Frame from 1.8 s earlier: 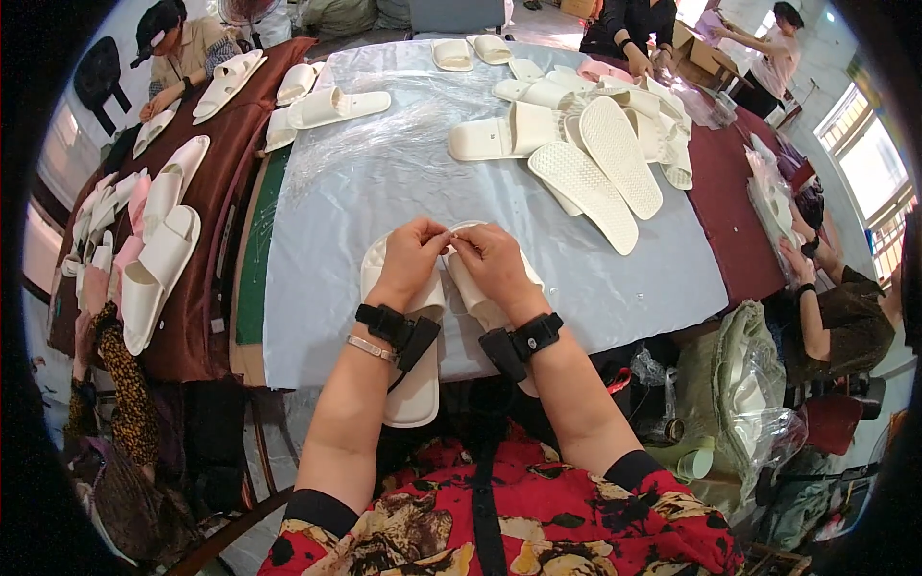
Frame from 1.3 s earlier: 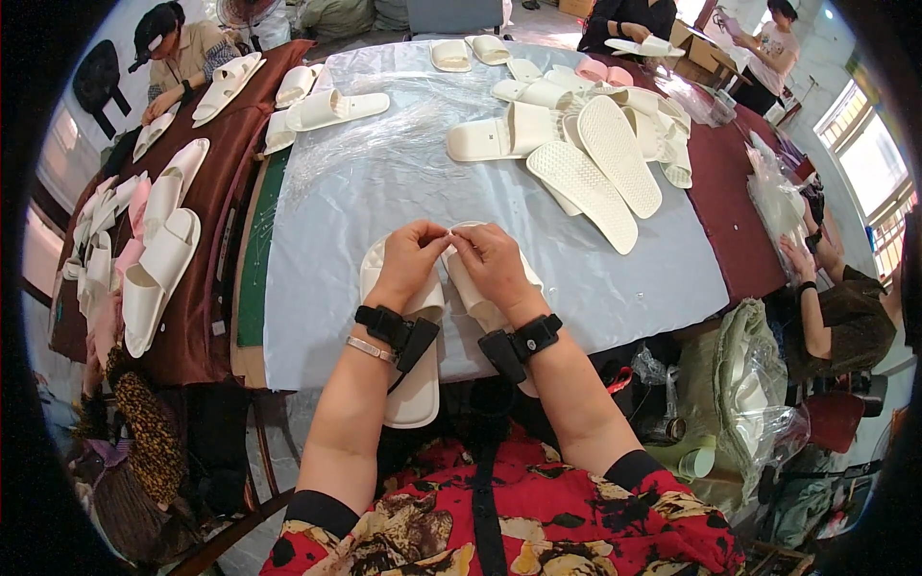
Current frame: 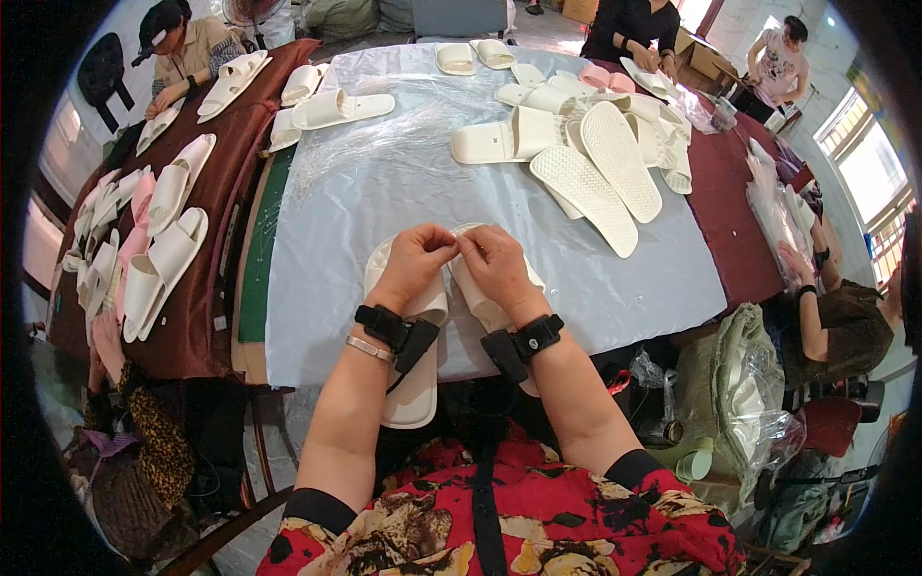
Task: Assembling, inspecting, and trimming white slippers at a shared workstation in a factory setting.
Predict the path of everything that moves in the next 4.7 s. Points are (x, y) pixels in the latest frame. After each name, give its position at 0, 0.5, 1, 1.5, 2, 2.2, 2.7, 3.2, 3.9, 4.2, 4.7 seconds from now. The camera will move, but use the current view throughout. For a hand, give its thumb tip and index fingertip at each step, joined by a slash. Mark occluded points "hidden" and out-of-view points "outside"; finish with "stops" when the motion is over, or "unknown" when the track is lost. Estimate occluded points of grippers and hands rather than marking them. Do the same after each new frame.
right hand: (462, 241)/(465, 242) (463, 242)/(467, 244) (462, 243)/(466, 246) (463, 239)/(468, 246) (462, 242)/(464, 247) (462, 242)/(464, 247) (465, 242)/(467, 249) (460, 244)/(464, 250) (460, 245)/(463, 242) (479, 226)/(476, 219) (525, 241)/(523, 232)

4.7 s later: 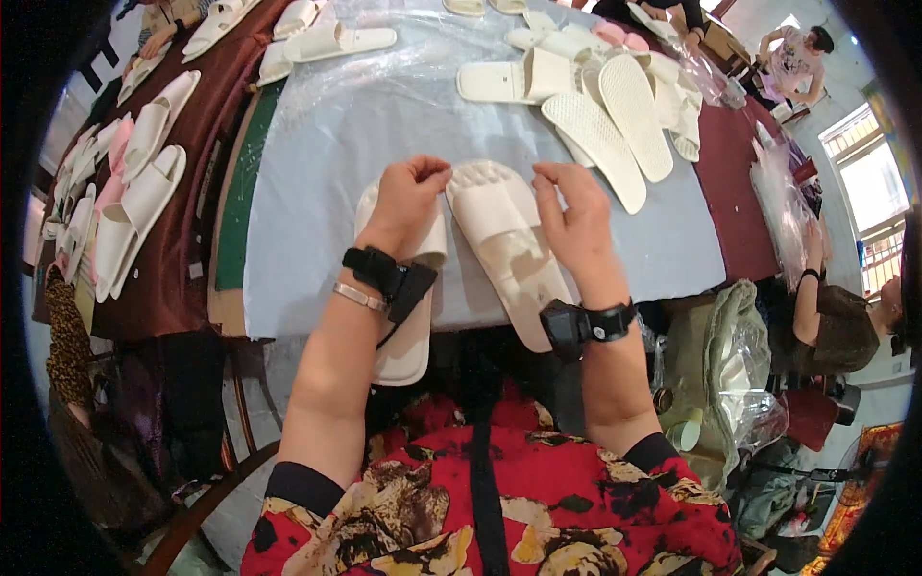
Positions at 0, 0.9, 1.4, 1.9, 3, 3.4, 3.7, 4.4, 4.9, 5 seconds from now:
white slide slipper: (511, 255) (511, 255) (511, 255) (511, 255) (511, 255) (511, 255) (511, 255) (549, 250) (547, 256) (546, 258)
thin clear plastic tag fastener: (452, 171) (451, 170) (451, 170) (447, 165) (446, 164) (453, 168) (471, 182) (508, 201) stops
left hand: (449, 173)/(451, 172) (452, 162)/(449, 166) (450, 164)/(447, 168) (447, 157)/(446, 163) (447, 154)/(445, 159) (453, 163)/(452, 161) (469, 176)/(468, 177) (508, 199)/(505, 203) (509, 208)/(507, 211) (511, 209)/(509, 211)
right hand: (541, 185)/(540, 174) (406, 364)/(404, 355) (398, 359)/(395, 346) (430, 358)/(423, 345) (398, 373)/(393, 367) (408, 361)/(408, 357) (504, 258)/(510, 256) (535, 243)/(536, 243) (529, 255)/(510, 224) (527, 254)/(506, 218)

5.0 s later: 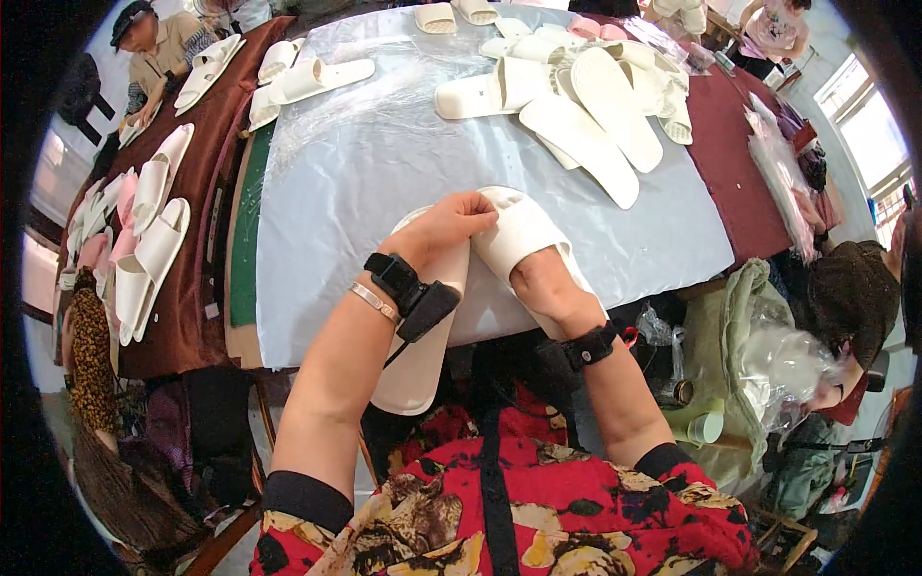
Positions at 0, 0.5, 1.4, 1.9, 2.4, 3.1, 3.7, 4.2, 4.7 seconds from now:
thin clear plastic tag fastener: (497, 215) (462, 197) (502, 214) (499, 218) (481, 212) (474, 219) (468, 217) (468, 225) (472, 227)
left hand: (497, 220)/(496, 222) (460, 190)/(462, 190) (502, 215)/(492, 232) (503, 222)/(489, 238) (474, 211)/(472, 217) (467, 218)/(471, 223) (454, 220)/(462, 209) (457, 224)/(458, 225) (461, 226)/(458, 228)
right hand: (518, 262)/(491, 230) (515, 258)/(485, 219) (501, 257)/(486, 222) (500, 264)/(484, 229) (520, 230)/(520, 218) (482, 228)/(481, 221) (484, 233)/(482, 225) stops

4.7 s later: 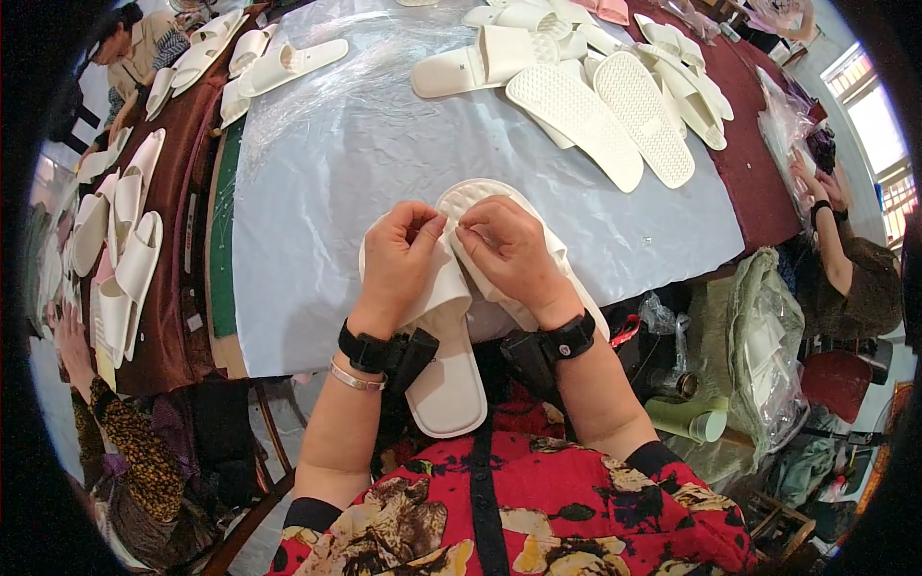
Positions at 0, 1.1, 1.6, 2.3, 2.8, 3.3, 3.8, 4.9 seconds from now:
left hand: (441, 220)/(439, 221) (443, 233)/(442, 231) (449, 236)/(447, 232) (450, 240)/(450, 234) (451, 238)/(451, 234) (448, 238)/(447, 235) (441, 230)/(443, 228) (438, 231)/(435, 217)
right hand: (463, 232)/(469, 226) (468, 229)/(473, 224) (461, 232)/(468, 228) (462, 231)/(470, 230) (466, 227)/(473, 226) (461, 229)/(469, 227) (458, 232)/(460, 226) (457, 244)/(457, 240)

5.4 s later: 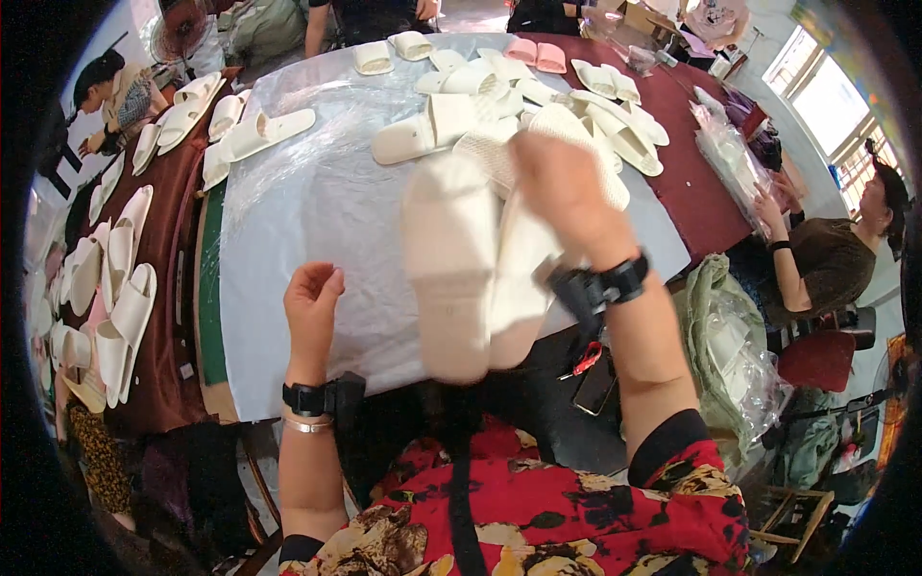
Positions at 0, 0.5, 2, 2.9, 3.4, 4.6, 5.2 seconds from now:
white slide slipper: (451, 262) (670, 142) stops
white slide slipper: (523, 266) (687, 135) stops
white slide slipper: (115, 353) (115, 353) (125, 340) (414, 305) (416, 291) (335, 303) (335, 303)
white slide slipper: (134, 310) (134, 310) (145, 285) (461, 227) (612, 227) (408, 255) (414, 260)
left hand: (344, 274)/(339, 265) (347, 289)/(345, 287) (118, 346)/(113, 345) (385, 341)/(370, 301) (356, 274)/(364, 246) (227, 291)/(222, 285) (162, 317)/(169, 312)
right hand: (532, 157)/(529, 157) (635, 159)/(638, 158) (504, 263)/(504, 244) (441, 295)/(448, 272) (607, 257)/(597, 245) (433, 334)/(426, 308) (434, 332)/(428, 309)

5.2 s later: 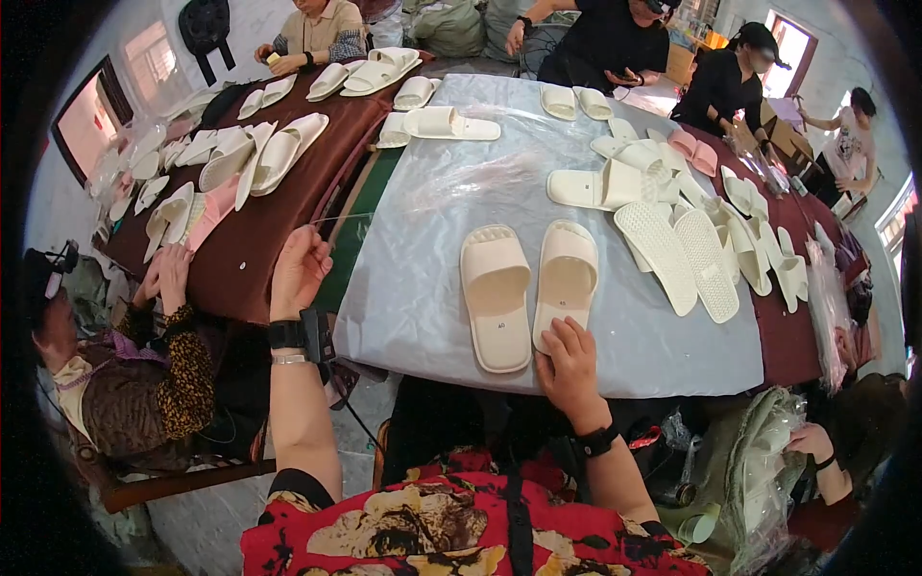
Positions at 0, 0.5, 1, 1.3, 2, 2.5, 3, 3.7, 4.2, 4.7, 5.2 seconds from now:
white slide slipper: (497, 298) (497, 298) (497, 298) (497, 298) (497, 298) (497, 298) (497, 298) (497, 298) (502, 300) (508, 305) (518, 350)
thin clear plastic tag fastener: (343, 217) (413, 302) (447, 329) (452, 324) (444, 328) (449, 336) (451, 338) (455, 352) (526, 333) hidden hidden
left hand: (302, 231)/(311, 231) (404, 301)/(404, 305) (442, 337)/(443, 327) (437, 328)/(435, 320) (435, 334)/(436, 333) (444, 341)/(446, 337) (438, 344)/(438, 341) (434, 266)/(437, 245) (501, 249)/(499, 223) (567, 271)/(560, 232) (513, 298)/(499, 267)
right hand: (541, 358)/(547, 336) (507, 348)/(507, 331) (453, 345)/(453, 338) (473, 335)/(471, 331) (460, 343)/(457, 326) (462, 348)/(461, 339) (464, 351)/(466, 346) (472, 365)/(468, 358) (534, 346)/(532, 339) (501, 374)/(501, 344) (581, 365)/(573, 344)

